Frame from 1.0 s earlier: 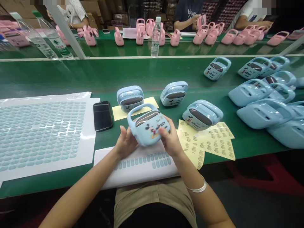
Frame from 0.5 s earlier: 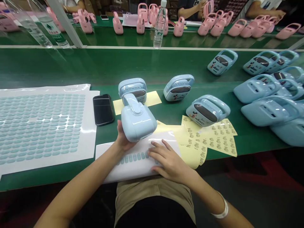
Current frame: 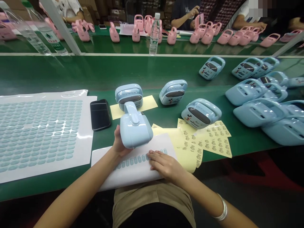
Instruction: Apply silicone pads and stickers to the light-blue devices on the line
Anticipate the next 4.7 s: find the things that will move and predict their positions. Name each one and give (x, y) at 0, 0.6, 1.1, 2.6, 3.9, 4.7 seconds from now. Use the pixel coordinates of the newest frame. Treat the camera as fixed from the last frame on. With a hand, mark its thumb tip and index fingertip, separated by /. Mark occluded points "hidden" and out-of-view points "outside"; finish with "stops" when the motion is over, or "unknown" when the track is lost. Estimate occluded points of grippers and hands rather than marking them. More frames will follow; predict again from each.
light-blue Mickey speaker: (135, 128) (141, 133) (146, 142) (132, 140) (130, 113) (130, 113)
light-blue Mickey speaker: (201, 114) (201, 114) (201, 114) (201, 114) (154, 155) (143, 142)
left hand: (120, 122)/(138, 117) (125, 128)/(140, 122) (133, 137)/(146, 133) (118, 115)/(126, 117) (141, 161)/(152, 132) (124, 138)/(142, 125)
right hand: (151, 167)/(150, 164) (153, 167)/(148, 166) (163, 141)/(161, 145) (125, 130)/(128, 121) (158, 131)/(157, 120) (166, 156)/(161, 157)

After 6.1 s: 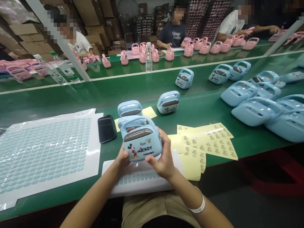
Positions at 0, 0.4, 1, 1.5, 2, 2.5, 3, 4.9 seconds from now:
light-blue Mickey speaker: (130, 108) (130, 108) (130, 108) (130, 108) (130, 108) (130, 108) (130, 108) (150, 145)
light-blue Mickey speaker: (142, 140) (139, 151) (143, 149) (142, 152) (141, 153) (138, 149) (149, 148) (167, 119)
right hand: (148, 159)/(161, 128) (160, 138)/(140, 140) (165, 177)/(163, 174) (156, 155)/(157, 156) (153, 156)/(155, 155) (165, 173)/(149, 150) (157, 145)/(165, 133) (169, 188)/(164, 176)

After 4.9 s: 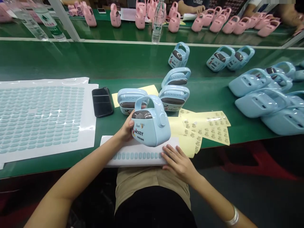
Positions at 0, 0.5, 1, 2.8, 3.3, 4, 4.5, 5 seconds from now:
light-blue Mickey speaker: (151, 124) (145, 123) hidden hidden (141, 127) (160, 123) (155, 124) (155, 132)
folded white sheet of silicone pads: (140, 155) (140, 155) (140, 155) (140, 155) (141, 156) (139, 151) (131, 150) (131, 150)
right hand: (163, 164)/(160, 153) (164, 159)/(163, 148) (175, 146)/(170, 143) unknown

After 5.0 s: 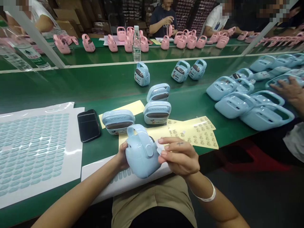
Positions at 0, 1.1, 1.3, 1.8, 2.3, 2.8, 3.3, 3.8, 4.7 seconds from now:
light-blue Mickey speaker: (142, 153) (143, 158) (142, 158) (142, 156) (113, 155) (114, 91) (123, 98) stops
light-blue Mickey speaker: (142, 74) (142, 74) (142, 74) (142, 74) (142, 74) (142, 74) (117, 72) (107, 41) (139, 144)
left hand: (127, 141)/(148, 140) (128, 145)/(149, 146) (127, 145)/(149, 146) (127, 143)/(146, 142) (133, 139)/(145, 147) (139, 138)/(145, 140) (142, 142)/(146, 144) (138, 147)/(146, 141) (124, 136)/(137, 137)
right hand: (161, 157)/(162, 156) (155, 168)/(154, 166) (154, 166)/(154, 165) (159, 183)/(149, 165) (103, 151)/(117, 124) (97, 71)/(111, 82) (120, 75)/(123, 71) (116, 29)/(116, 22) (160, 170)/(158, 162)

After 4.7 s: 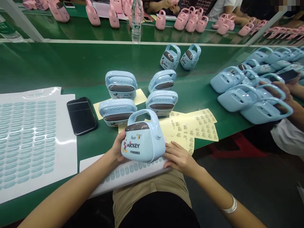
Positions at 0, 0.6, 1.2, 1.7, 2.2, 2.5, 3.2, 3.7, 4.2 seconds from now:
light-blue Mickey speaker: (143, 139) (144, 145) (145, 145) (155, 160) (144, 153) (144, 153) (144, 153) (142, 150) (152, 184)
left hand: (125, 130)/(139, 130) (128, 136)/(140, 136) (129, 140)/(145, 131) unknown
right hand: (163, 163)/(160, 155) (178, 146)/(182, 140) (165, 142)/(165, 140) (183, 168)/(169, 137) (163, 162)/(159, 156) (162, 160)/(156, 158) (160, 161)/(160, 163) (162, 172)/(155, 156) (182, 222)/(164, 167)

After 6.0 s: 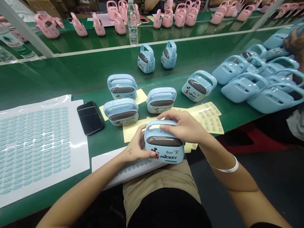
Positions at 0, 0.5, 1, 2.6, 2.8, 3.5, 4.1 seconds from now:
light-blue Mickey speaker: (164, 144) (143, 142) (146, 140) (141, 146) (149, 149) stops
left hand: (153, 155)/(153, 127) (125, 131)/(146, 127) (129, 135)/(143, 128) (129, 134)/(141, 129) (122, 149)/(142, 129) (135, 145)/(149, 132) (137, 146)/(147, 129)
right hand: (159, 125)/(155, 122) (158, 157)/(157, 159) (166, 148)/(171, 145) (156, 161)/(157, 159) (160, 155)/(159, 160) (159, 148)/(160, 150) (162, 146)/(162, 148)

